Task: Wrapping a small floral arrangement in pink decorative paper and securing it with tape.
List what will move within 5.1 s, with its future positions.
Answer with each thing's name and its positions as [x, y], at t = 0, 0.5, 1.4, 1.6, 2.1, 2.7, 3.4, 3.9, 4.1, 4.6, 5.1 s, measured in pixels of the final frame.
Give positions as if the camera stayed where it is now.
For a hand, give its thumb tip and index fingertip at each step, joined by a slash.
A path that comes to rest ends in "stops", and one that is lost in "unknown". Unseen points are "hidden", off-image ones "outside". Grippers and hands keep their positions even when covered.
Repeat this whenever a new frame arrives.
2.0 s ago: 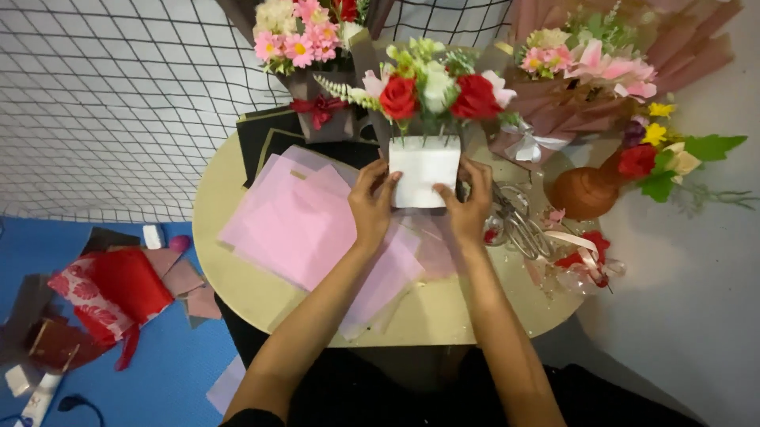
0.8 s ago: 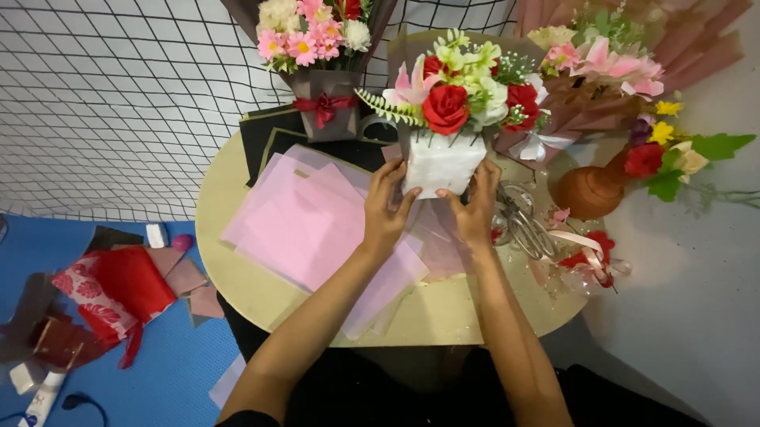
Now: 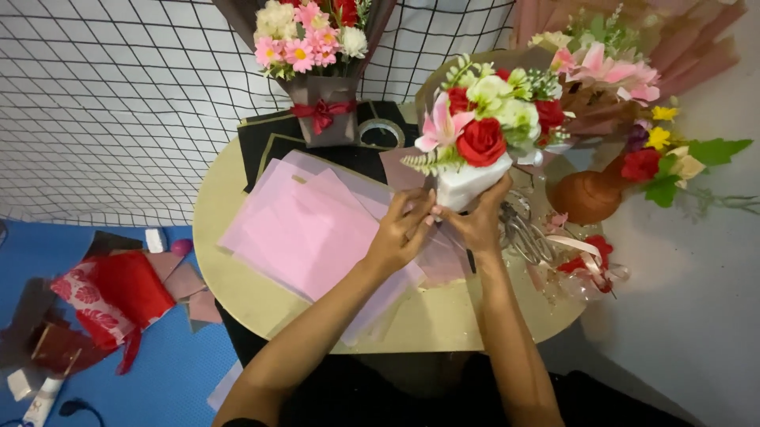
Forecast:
flower arrangement in white foam block with grey paper backing: [477, 154] [483, 158] [485, 156] [505, 151] [516, 154] [509, 151] [514, 153] [491, 155] [505, 152] stops
left hand: [432, 218]/[435, 194] [437, 224]/[441, 201] [482, 243]/[478, 238] [487, 248]/[487, 246] [484, 190]/[477, 179] [477, 183]/[475, 178] [489, 185]/[484, 178] [481, 189]/[459, 179] [480, 206]/[478, 191] [487, 247]/[486, 245] [460, 200]/[454, 191]
right hand: [427, 209]/[494, 159] [427, 200]/[508, 156] [460, 184]/[510, 173] [459, 186]/[509, 166] [460, 188]/[517, 167] [457, 189]/[517, 164] [473, 179]/[523, 167] [468, 184]/[514, 163] [471, 188]/[518, 168] [461, 197]/[500, 165] [469, 183]/[510, 167]

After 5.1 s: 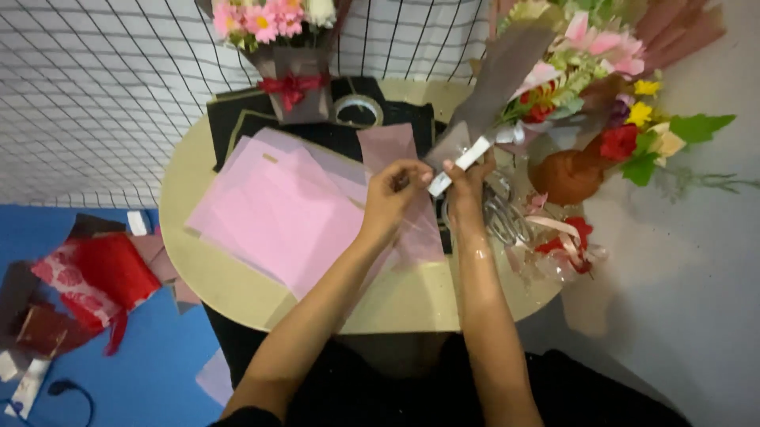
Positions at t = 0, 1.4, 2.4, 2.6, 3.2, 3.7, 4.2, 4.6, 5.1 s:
flower arrangement in white foam block with grey paper backing: [488, 125] [489, 128] [482, 124] [475, 123] [422, 108] [388, 106] [437, 127] [451, 139] [467, 139]
left hand: [433, 172]/[429, 163] [441, 180]/[437, 172] [439, 201]/[416, 170] [434, 193]/[413, 152] [417, 167]/[383, 130] [422, 177]/[359, 128] [440, 183]/[410, 141] [451, 201]/[422, 141] [480, 238]/[477, 234]
right hand: [446, 155]/[491, 140] [445, 157]/[488, 142] [429, 161]/[496, 148] [419, 165]/[494, 150] [419, 167]/[462, 148] [424, 171]/[417, 153] [436, 165]/[480, 133] [445, 172]/[480, 145] [438, 182]/[460, 157]

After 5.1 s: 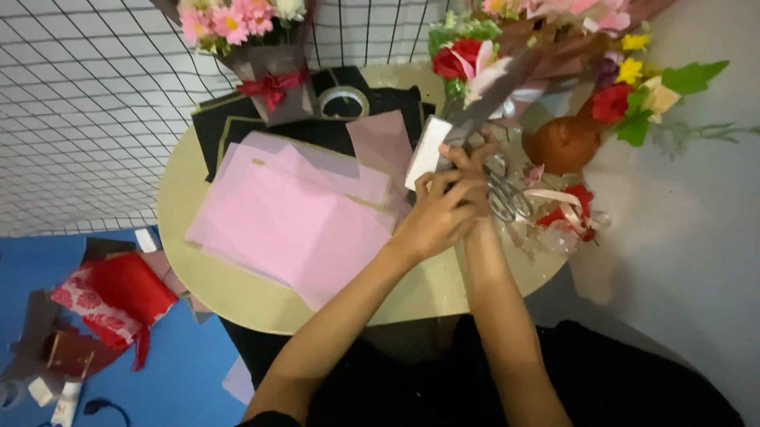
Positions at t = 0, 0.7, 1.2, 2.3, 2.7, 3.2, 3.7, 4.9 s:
flower arrangement in white foam block with grey paper backing: [456, 119] [462, 114] [448, 103] [456, 103] [451, 105] [451, 105] [460, 102] [459, 102]
left hand: [479, 218]/[476, 213] [449, 146]/[420, 120] [446, 122]/[402, 101] [440, 134]/[431, 126] [440, 135]/[429, 129] [443, 126]/[425, 114] [454, 136]/[434, 119] [469, 211]/[471, 199]
right hand: [432, 166]/[451, 137] [442, 139]/[490, 125] [428, 153]/[491, 116] [438, 150]/[492, 124] [435, 152]/[488, 126] [432, 154]/[485, 127] [435, 155]/[483, 135] [438, 146]/[485, 131]

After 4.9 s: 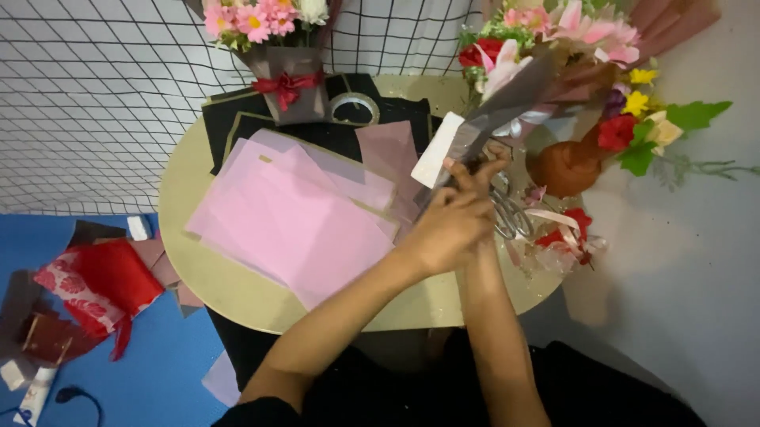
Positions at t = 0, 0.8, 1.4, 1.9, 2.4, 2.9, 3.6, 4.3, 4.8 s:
flower arrangement in white foam block with grey paper backing: [469, 119] [471, 121] [468, 122] [470, 122] [474, 122] [434, 133] [435, 120] [422, 121] [402, 128]
left hand: [470, 224]/[473, 213] [439, 180]/[436, 174] [436, 177]/[432, 169] [440, 169]/[430, 151] [460, 206]/[431, 154] [432, 190]/[414, 147] [413, 172]/[382, 122] [400, 155]/[389, 132] [300, 160]/[297, 141]
right hand: [445, 159]/[492, 149] [441, 160]/[490, 151] [443, 160]/[491, 150] [446, 161]/[491, 152] [446, 160]/[486, 145] [464, 192]/[445, 146] [438, 175]/[467, 140] [464, 164]/[457, 162] [391, 192]/[394, 182]

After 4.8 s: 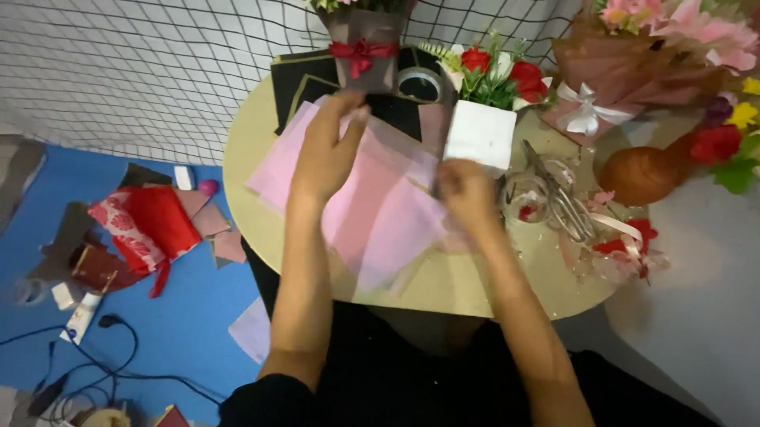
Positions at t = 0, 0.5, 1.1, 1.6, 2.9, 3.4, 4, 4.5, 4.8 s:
pink wrapping sheet with gold edge: [356, 199] [352, 200] [454, 176] [483, 118] [448, 137] [442, 168] [445, 126] [454, 136] [456, 138]
left hand: [370, 125]/[369, 105] [333, 250]/[287, 177] [376, 215]/[387, 136] [437, 115]/[440, 115] [390, 99]/[443, 102] [399, 108]/[427, 106] [433, 132]/[428, 112] [435, 134]/[432, 118] [433, 134]/[428, 122]
right hand: [447, 172]/[451, 161] [411, 188]/[413, 187] [487, 143]/[494, 127] [528, 129]/[538, 109] [463, 153]/[505, 115] [483, 144]/[507, 104] [471, 153]/[517, 111] [481, 160]/[516, 125] [482, 154]/[518, 119]

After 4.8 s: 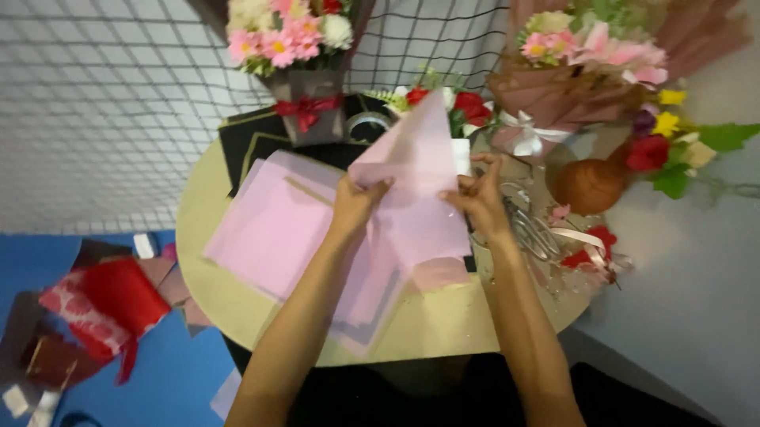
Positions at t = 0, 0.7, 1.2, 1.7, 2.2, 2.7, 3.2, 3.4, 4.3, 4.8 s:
pink wrapping sheet with gold edge: [417, 187] [417, 176] [413, 163] [407, 161] [399, 152] [430, 161] stops
left hand: [395, 183]/[388, 172] [419, 191]/[396, 169] [416, 183]/[395, 161] [411, 177]/[391, 162] [411, 175]/[391, 157] [425, 206]/[392, 148] [422, 210]/[397, 153] stops
right hand: [445, 195]/[474, 158] [464, 193]/[485, 161] [467, 195]/[496, 155] [463, 199]/[466, 182] [466, 191]/[469, 181] [470, 179]/[471, 170] [475, 182]/[472, 171] [469, 186]/[472, 173] [471, 177]/[470, 174] [468, 181]/[468, 173]

